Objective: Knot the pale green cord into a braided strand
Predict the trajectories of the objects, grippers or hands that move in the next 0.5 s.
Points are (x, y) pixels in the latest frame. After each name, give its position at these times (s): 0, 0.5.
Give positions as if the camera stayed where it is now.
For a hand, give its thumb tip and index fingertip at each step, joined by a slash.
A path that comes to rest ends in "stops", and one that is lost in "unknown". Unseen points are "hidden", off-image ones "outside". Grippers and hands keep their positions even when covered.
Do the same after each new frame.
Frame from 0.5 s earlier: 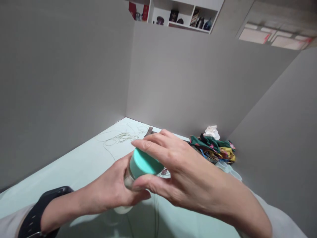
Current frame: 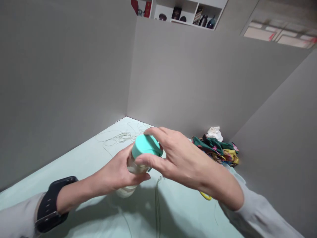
clear water bottle: (133, 171) (132, 154)
turquoise bottle lid: (147, 147) (142, 132)
left hand: (151, 173)/(147, 156) (147, 146)/(146, 141)
right hand: (133, 154)/(145, 147) (132, 137)/(143, 133)

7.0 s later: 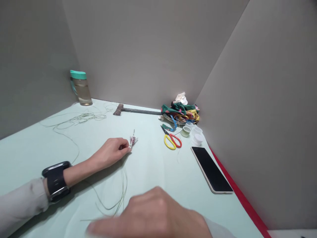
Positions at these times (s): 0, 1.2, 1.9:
pale green and white braided cord: (129, 151) (130, 159) (134, 147)
pink binder clip: (133, 141) (128, 149) (135, 135)
left hand: (132, 150)/(130, 147) (135, 168)/(126, 177) (136, 176)/(129, 187)

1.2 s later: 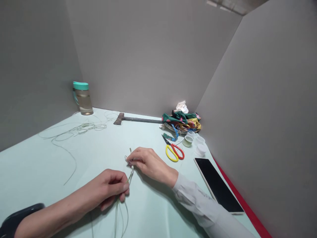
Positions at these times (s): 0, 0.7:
pale green and white braided cord: (131, 174) (135, 160)
pink binder clip: (129, 162) (136, 146)
left hand: (136, 185)/(126, 195) (137, 195)/(130, 208)
right hand: (126, 163)/(126, 162) (138, 146)/(131, 149)

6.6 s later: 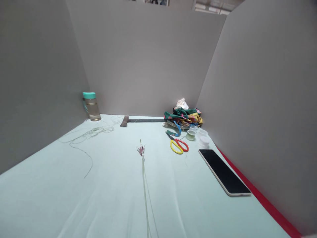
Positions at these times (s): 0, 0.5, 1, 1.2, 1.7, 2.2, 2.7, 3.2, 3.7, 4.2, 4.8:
pale green and white braided cord: (143, 160) (143, 160) (143, 160) (143, 160) (145, 160) (145, 158) (145, 158) (142, 157) (143, 156) (140, 153) (140, 150)

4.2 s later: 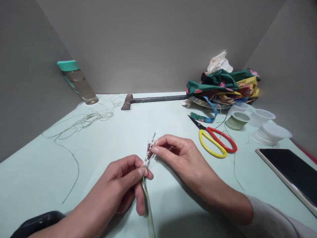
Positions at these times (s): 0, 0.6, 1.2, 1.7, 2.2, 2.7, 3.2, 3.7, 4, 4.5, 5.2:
pale green and white braided cord: (146, 165) (146, 159) (144, 155) (141, 169) hidden outside outside outside outside (194, 234) (138, 163)
pink binder clip: (150, 150) (151, 154) (148, 149) (149, 161) outside outside outside outside outside (198, 227) (153, 141)
left hand: (153, 164)/(149, 180) (154, 152)/(141, 168) (146, 147)/(142, 162) (147, 167)/(139, 186) unknown
right hand: (150, 148)/(151, 156) (150, 146)/(149, 154) (148, 132)/(148, 139) (174, 122)/(171, 124) unknown

